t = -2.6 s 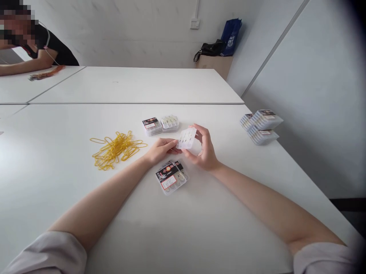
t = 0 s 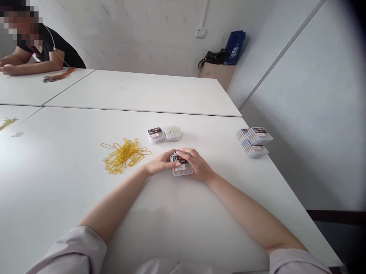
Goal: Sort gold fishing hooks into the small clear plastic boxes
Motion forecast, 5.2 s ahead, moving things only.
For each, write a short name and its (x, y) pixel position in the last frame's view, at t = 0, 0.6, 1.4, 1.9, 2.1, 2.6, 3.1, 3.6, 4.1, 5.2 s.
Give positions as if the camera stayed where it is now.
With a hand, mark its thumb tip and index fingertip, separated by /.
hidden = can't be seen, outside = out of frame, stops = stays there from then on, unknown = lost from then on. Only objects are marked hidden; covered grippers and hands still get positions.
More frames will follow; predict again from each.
stack of clear plastic hook boxes: (182, 165) (179, 156) (175, 156) (178, 153) (186, 149) (183, 150) (183, 146) stops
left hand: (179, 162)/(184, 153) (182, 164)/(177, 139) (171, 148)/(175, 144) (170, 144)/(176, 144) (180, 153)/(183, 146) (177, 147)/(182, 145) (176, 144)/(174, 141) (178, 146)/(177, 144) (173, 141)/(176, 142) (178, 146)/(175, 144)
right hand: (178, 172)/(177, 152) (187, 145)/(182, 142) (179, 149)/(174, 152) (178, 156)/(182, 144) (187, 148)/(190, 139) (188, 148)/(191, 152) (196, 146)/(194, 149) (191, 147)/(186, 151) (198, 141)/(190, 148) (191, 147)/(187, 148)

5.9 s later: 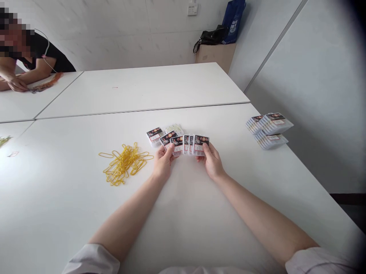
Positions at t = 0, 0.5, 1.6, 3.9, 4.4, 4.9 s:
stack of clear plastic hook boxes: (186, 145) (187, 143) (189, 158) (194, 148) (196, 148) (188, 151)
yellow rubber band: hidden hidden hidden (132, 162) (153, 160) (202, 148)
left hand: (175, 143)/(175, 143) (173, 141)/(178, 143) (183, 151)/(188, 152) (192, 152)/(190, 149) (186, 145)/(185, 142) (188, 164)/(181, 149)
right hand: (203, 143)/(197, 145) (206, 140)/(199, 141) (194, 149)/(189, 153) (135, 167)/(135, 165) (152, 154)/(155, 147) (201, 160)/(205, 146)

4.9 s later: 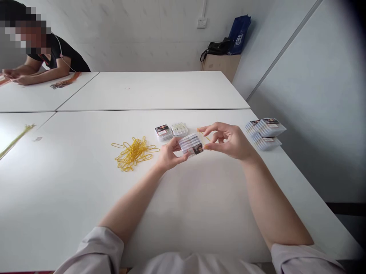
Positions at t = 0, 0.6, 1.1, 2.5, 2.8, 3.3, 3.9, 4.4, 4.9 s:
stack of clear plastic hook boxes: (191, 145) (196, 152) (192, 143) (173, 132) (182, 136) (187, 147) (189, 148) (182, 139) (181, 141)
yellow rubber band: (203, 139) (195, 152) (192, 143) (193, 133) (189, 135) (189, 147) (197, 137) (186, 139) (186, 141)
left hand: (190, 155)/(185, 142) (192, 163)/(195, 143) (191, 150)/(185, 135) (175, 132)/(176, 128) (187, 143)/(181, 132) (190, 157)/(185, 148) (192, 156)/(187, 145) (182, 138)/(187, 138) (185, 141)/(187, 137)
right hand: (202, 147)/(206, 137) (193, 164)/(192, 149) (192, 154)/(192, 147) (206, 126)/(196, 123) (191, 138)/(188, 127) (192, 154)/(186, 142) (204, 131)/(204, 132) (196, 141)/(195, 144) (197, 142)/(194, 146)

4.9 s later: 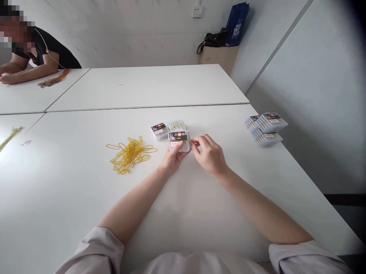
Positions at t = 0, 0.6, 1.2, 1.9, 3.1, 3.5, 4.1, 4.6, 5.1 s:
stack of clear plastic hook boxes: (179, 141) (181, 142) (180, 142) (181, 144) (186, 147) (186, 148) (187, 149) (186, 150) (184, 148)
yellow rubber band: (184, 141) (185, 141) (185, 142) (182, 144) (187, 145) (186, 147) (186, 148) (187, 149) (184, 146)
left hand: (183, 141)/(185, 136) (182, 141)/(186, 137) (182, 142)/(185, 139) (186, 145)/(188, 140) (186, 144)/(185, 139) (175, 137)/(182, 134) (181, 140)/(182, 134) (171, 142)/(177, 136) (176, 143)/(180, 138)
right hand: (195, 142)/(192, 145) (198, 142)/(197, 145) (196, 144)/(194, 149) (195, 141)/(194, 141) (192, 154)/(190, 143) (191, 135)/(185, 133) (190, 137)/(186, 132) (200, 142)/(195, 136) (191, 142)/(188, 133)

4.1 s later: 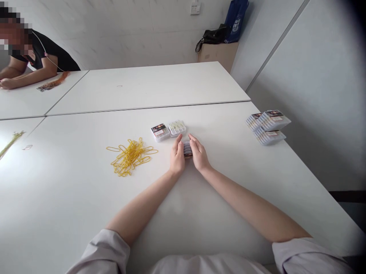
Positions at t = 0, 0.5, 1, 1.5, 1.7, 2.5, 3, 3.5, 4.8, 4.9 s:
stack of clear plastic hook boxes: (188, 149) (187, 151) (185, 148) (185, 149) (184, 149) (185, 149) (185, 149) (186, 149) (293, 105) (295, 107)
left hand: (182, 140)/(183, 134) (171, 143)/(178, 136) (176, 143)/(181, 139) (175, 139)/(181, 137) (179, 140)/(182, 138) (179, 141)/(183, 143) (180, 141)/(184, 143) (173, 139)/(182, 139) (178, 140)/(183, 140) (180, 141)/(184, 140)
right hand: (190, 137)/(187, 132) (201, 142)/(196, 135) (191, 142)/(188, 133) (192, 138)/(185, 135) (190, 139)/(183, 136) (191, 139)/(183, 139) (188, 138)/(183, 140) (193, 136)/(185, 136) (309, 105)/(295, 111) (313, 103)/(302, 109)

